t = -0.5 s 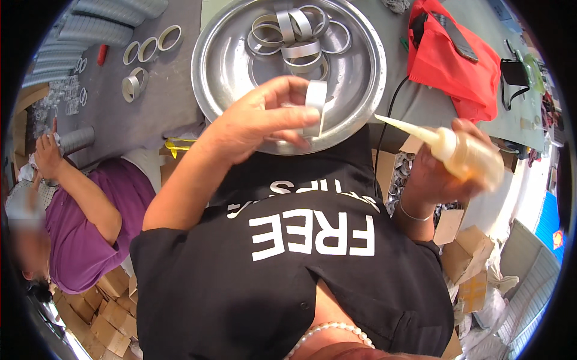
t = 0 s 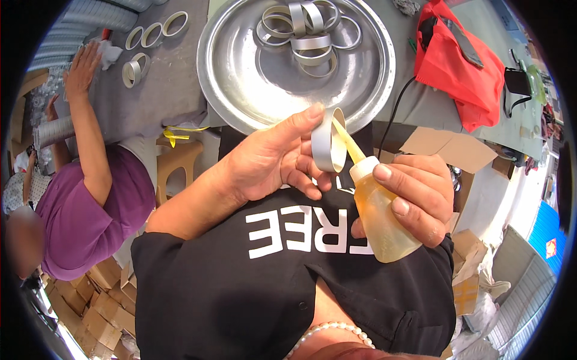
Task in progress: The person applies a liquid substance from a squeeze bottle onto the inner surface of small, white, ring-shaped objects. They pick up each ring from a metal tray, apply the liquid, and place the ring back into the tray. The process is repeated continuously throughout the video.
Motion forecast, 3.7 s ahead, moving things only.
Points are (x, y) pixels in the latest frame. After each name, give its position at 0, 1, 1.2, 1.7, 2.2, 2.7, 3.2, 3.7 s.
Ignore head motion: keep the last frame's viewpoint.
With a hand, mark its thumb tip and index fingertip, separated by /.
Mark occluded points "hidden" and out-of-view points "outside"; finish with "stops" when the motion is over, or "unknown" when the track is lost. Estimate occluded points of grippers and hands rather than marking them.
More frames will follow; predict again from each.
squeeze bottle of yellow liquid: (382, 214) (432, 106) (439, 107) (444, 114) (448, 116) (432, 203) (383, 212) (431, 178)
silver-white ring: (329, 139) (193, 80) (176, 81) (140, 86) stops
silver-white ring: hidden hidden hidden (327, 57) (324, 74) (312, 123) (321, 137) (342, 160)
left hand: (313, 103)/(341, 140) (230, 109)/(198, 70) (183, 74)/(160, 62) (325, 58)/(306, 41) (322, 92)/(321, 52) (278, 76)/(328, 123) (304, 96)/(333, 129) (335, 181)/(353, 131)
right hand: (357, 223)/(406, 204) (457, 100)/(419, 86) (466, 104)/(433, 86) (471, 117)/(440, 95) (475, 120)/(443, 96) (395, 244)/(464, 185) (355, 218)/(405, 198) (414, 224)/(449, 140)

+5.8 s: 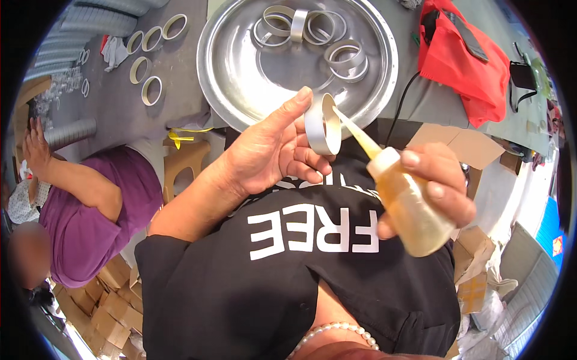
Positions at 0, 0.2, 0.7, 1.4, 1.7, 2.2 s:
squeeze bottle of yellow liquid: (408, 205) (384, 203) (426, 193) (436, 102) (447, 101) (457, 112)
silver-white ring: (323, 124) (323, 133) (341, 151) (249, 107) (163, 90) (163, 90)
left hand: (297, 89)/(333, 125) (303, 98)/(335, 130) (327, 181)/(342, 108) (265, 139)/(232, 78) (180, 92)/(153, 71) (270, 71)/(256, 43)
right hand: (378, 237)/(446, 184) (353, 211)/(409, 189) (391, 225)/(445, 159) (463, 96)/(422, 79) (476, 100)/(436, 79) (486, 115)/(450, 89)

